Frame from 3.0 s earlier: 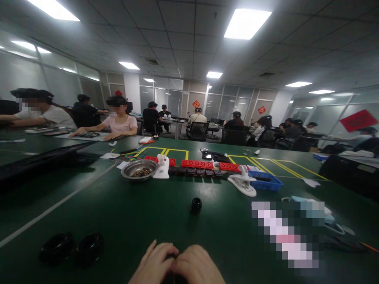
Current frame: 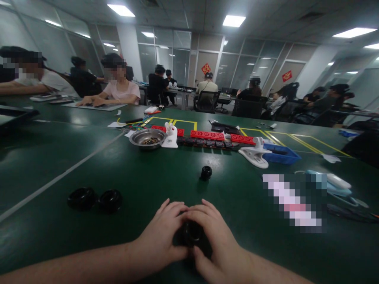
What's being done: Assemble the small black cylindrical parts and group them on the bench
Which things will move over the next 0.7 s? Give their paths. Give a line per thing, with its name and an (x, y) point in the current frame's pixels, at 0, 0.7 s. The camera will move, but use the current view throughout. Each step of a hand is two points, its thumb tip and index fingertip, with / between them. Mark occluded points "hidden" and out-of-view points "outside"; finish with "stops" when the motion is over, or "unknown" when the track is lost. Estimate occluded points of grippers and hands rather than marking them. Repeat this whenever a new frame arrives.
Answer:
right hand: (198, 249)/(186, 218) (187, 251)/(191, 213)

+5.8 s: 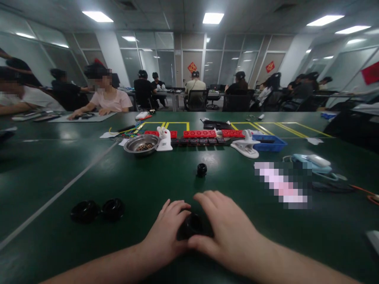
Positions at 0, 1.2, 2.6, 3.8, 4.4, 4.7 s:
black cylindrical plastic fitting: (192, 226) (188, 235) (190, 229) (197, 225) (197, 223) (196, 226)
left hand: (194, 243)/(194, 216) (183, 240)/(190, 215) (185, 241)/(191, 217) (195, 245)/(196, 217) stops

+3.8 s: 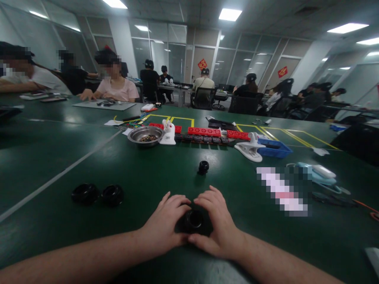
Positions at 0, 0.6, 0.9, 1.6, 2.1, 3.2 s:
right hand: (191, 239)/(193, 203) (187, 237)/(191, 208) (188, 246)/(188, 207) (187, 241)/(192, 207) (189, 240)/(191, 210) (195, 236)/(187, 208)

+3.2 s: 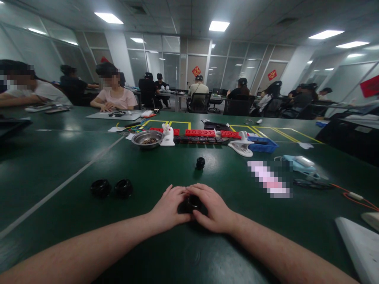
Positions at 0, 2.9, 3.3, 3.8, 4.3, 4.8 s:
left hand: (193, 218)/(194, 198) (175, 201)/(178, 186) (192, 217)/(195, 197) (196, 220)/(193, 203) (195, 223)/(195, 199) (193, 219)/(193, 200)

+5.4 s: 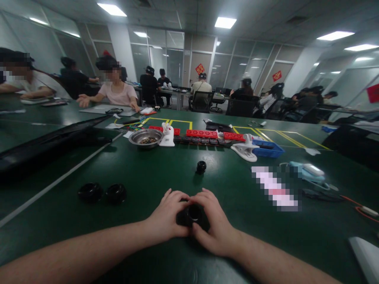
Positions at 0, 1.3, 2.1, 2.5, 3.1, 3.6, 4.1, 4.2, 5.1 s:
right hand: (195, 226)/(189, 202) (192, 224)/(194, 195) (197, 231)/(188, 202) (194, 225)/(190, 202) (191, 223)/(189, 204) (190, 228)/(188, 206) (196, 228)/(188, 204) (194, 231)/(188, 199) (197, 226)/(189, 203)

